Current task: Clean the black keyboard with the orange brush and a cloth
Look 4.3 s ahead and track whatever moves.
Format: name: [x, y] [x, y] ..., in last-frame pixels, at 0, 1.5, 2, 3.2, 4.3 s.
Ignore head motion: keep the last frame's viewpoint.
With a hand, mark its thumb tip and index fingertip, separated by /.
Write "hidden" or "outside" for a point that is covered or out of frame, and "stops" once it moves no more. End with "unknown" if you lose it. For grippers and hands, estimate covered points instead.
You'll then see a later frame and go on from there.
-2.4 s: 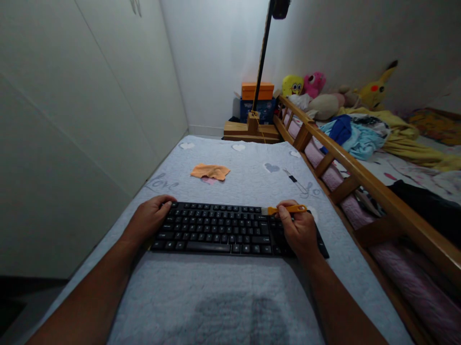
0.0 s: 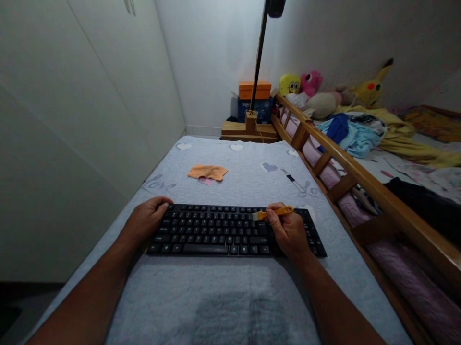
small orange brush: [274, 213] [280, 208] [277, 208] [279, 209] [289, 211]
right hand: [270, 210]/[266, 215] [276, 205]/[271, 208] [273, 207]/[268, 207] [277, 206]/[273, 211] [284, 204]/[282, 214]

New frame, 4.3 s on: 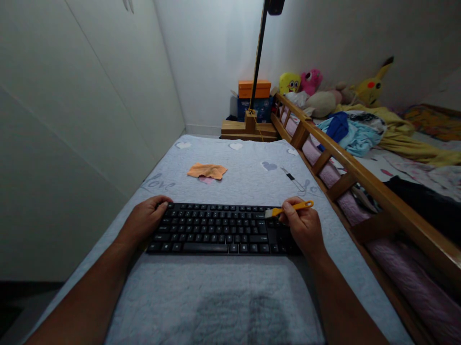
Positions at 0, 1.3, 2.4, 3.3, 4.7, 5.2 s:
small orange brush: [289, 209] [286, 222] [284, 222] [273, 224] [275, 216] [275, 217]
right hand: [284, 203]/[282, 213] [281, 217]/[281, 227] [280, 218]/[280, 227] [269, 224]/[266, 226] [271, 212]/[267, 217] [270, 213]/[267, 220]

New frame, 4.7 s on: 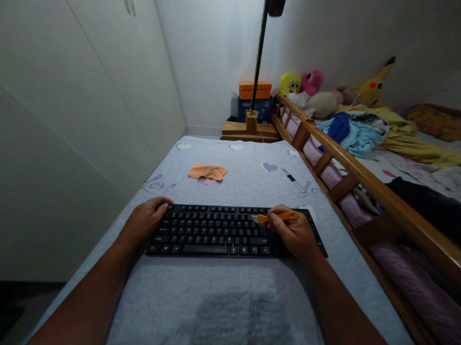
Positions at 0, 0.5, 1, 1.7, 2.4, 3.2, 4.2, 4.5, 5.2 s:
small orange brush: [275, 218] [275, 219] [276, 217] [277, 221] [282, 223] [271, 219] [274, 224] [274, 227] [266, 222]
right hand: [271, 214]/[267, 219] [270, 215]/[267, 222] [273, 212]/[268, 220] [273, 216]/[270, 227] [278, 216]/[277, 228] [266, 217]/[263, 222] [270, 218]/[267, 228] [269, 219]/[268, 232] [261, 218]/[257, 224]

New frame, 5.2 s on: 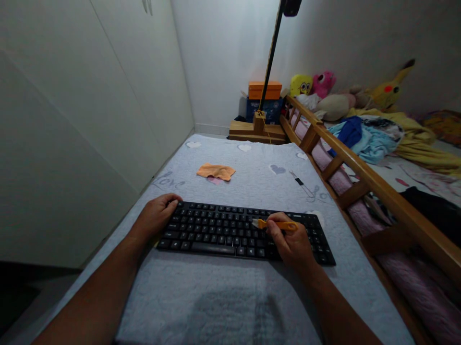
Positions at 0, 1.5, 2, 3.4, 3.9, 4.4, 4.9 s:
small orange brush: [275, 225] [272, 202] [270, 202] [260, 204] [260, 204] [262, 206] [263, 211]
left hand: [178, 202]/[182, 203] [177, 195]/[181, 202] [177, 196]/[180, 204] [181, 189]/[182, 201] stops
right hand: [270, 221]/[266, 227] [269, 194]/[266, 205] [267, 195]/[263, 204] [255, 201]/[253, 207] [255, 201]/[253, 207] [258, 201]/[255, 209] [259, 203]/[257, 215]

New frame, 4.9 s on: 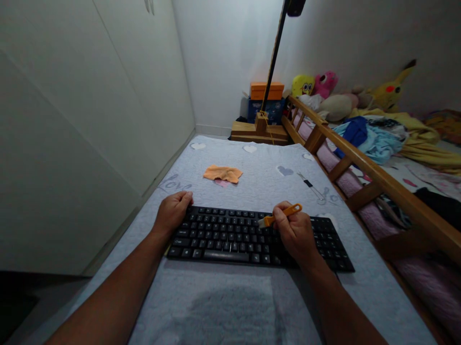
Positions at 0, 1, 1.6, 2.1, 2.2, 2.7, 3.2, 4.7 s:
small orange brush: [280, 216] [276, 211] [272, 215] [263, 220] [262, 220] [277, 217] [271, 215] [268, 215]
right hand: [275, 208]/[273, 220] [271, 208]/[267, 213] [266, 214]/[262, 219] [259, 220]/[253, 223] [259, 220]/[253, 223] [272, 215]/[268, 221] [267, 212]/[262, 216] [264, 216]/[258, 216]

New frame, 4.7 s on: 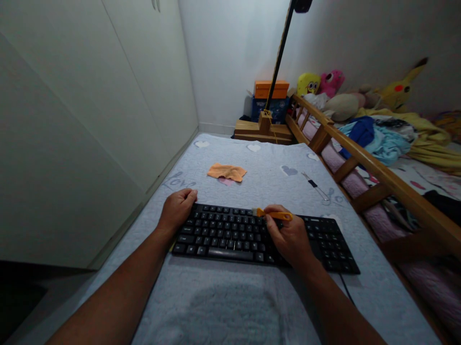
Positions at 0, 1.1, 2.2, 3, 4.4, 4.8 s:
small orange brush: [273, 215] [263, 216] [257, 206] [255, 205] [245, 206] [246, 205]
right hand: [269, 216]/[263, 215] [260, 217]/[255, 216] [254, 208]/[249, 210] [252, 206]/[247, 207] [242, 208]/[237, 208] [243, 206]/[237, 206]

